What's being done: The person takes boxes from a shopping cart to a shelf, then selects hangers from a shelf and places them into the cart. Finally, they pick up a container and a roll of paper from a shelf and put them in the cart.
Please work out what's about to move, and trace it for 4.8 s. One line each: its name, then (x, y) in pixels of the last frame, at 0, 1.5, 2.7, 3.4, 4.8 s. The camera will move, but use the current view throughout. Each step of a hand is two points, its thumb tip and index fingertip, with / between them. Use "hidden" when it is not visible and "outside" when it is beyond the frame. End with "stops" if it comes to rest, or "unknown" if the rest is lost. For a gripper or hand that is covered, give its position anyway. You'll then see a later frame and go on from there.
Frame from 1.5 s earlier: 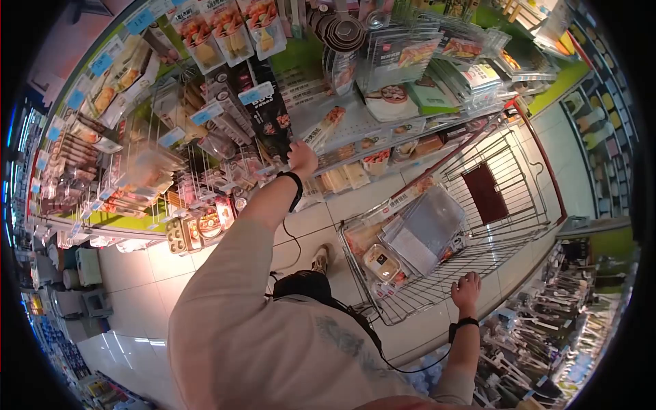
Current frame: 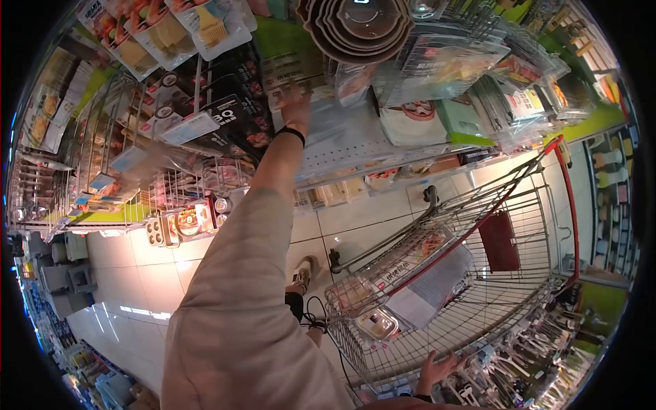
long white barbecue foil box: hidden (416, 271) (445, 296) (336, 159) (302, 106)
left hand: (299, 102)/(305, 84) (408, 305)/(412, 272) (424, 324)/(421, 312) (311, 182)/(312, 168) (309, 117)/(318, 102)

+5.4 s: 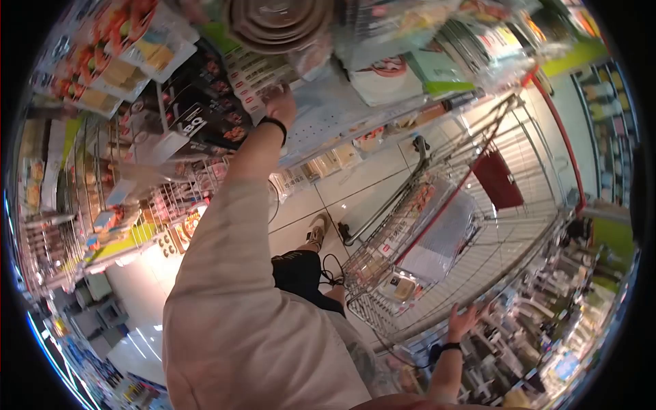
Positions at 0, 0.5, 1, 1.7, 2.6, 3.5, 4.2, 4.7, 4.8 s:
long white barbecue foil box: hidden hidden (407, 219) (411, 215) (327, 123) (277, 89) (271, 85) stops
left hand: (289, 102)/(284, 83) (433, 303)/(426, 282) (414, 246)/(411, 228) (415, 238)/(411, 226) (309, 160)/(312, 136) (276, 105)/(276, 87) (266, 93)/(261, 81) stops

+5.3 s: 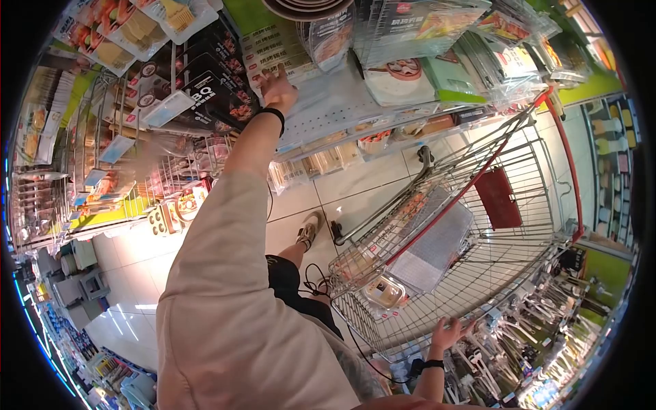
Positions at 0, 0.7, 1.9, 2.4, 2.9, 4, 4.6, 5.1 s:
long white barbecue foil box: hidden (431, 246) (382, 222) (390, 231) (386, 225) (425, 253) (352, 151) (312, 96)
left hand: (292, 88)/(278, 65) (395, 218)/(392, 202) (374, 251)/(382, 223) (381, 261)/(386, 240) (377, 258)/(374, 239) (411, 289)/(407, 280) (306, 211)/(298, 179) (282, 130)/(278, 111)

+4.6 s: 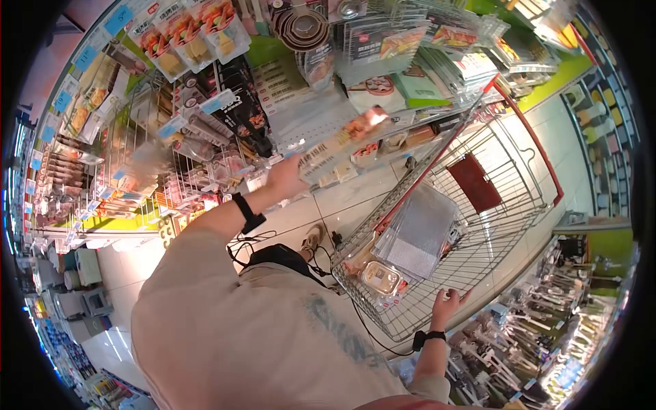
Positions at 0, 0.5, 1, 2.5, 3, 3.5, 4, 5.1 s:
long white barbecue foil box: (339, 142) (309, 112) (305, 108) (309, 111) (306, 108) (306, 106) (307, 109) (303, 105)
left hand: (307, 183)/(301, 159) (287, 136)/(284, 123) (287, 123)/(285, 114) (293, 132)/(288, 117) (283, 119)/(284, 109) (284, 116)/(284, 104) (307, 116)/(303, 97) (301, 102)/(305, 94)

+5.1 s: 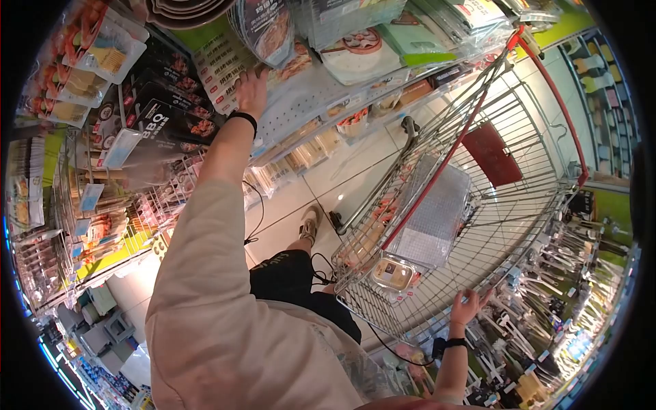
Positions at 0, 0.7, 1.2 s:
left hand: (258, 82)/(263, 71) (310, 77)/(320, 59) (305, 71)/(307, 60)

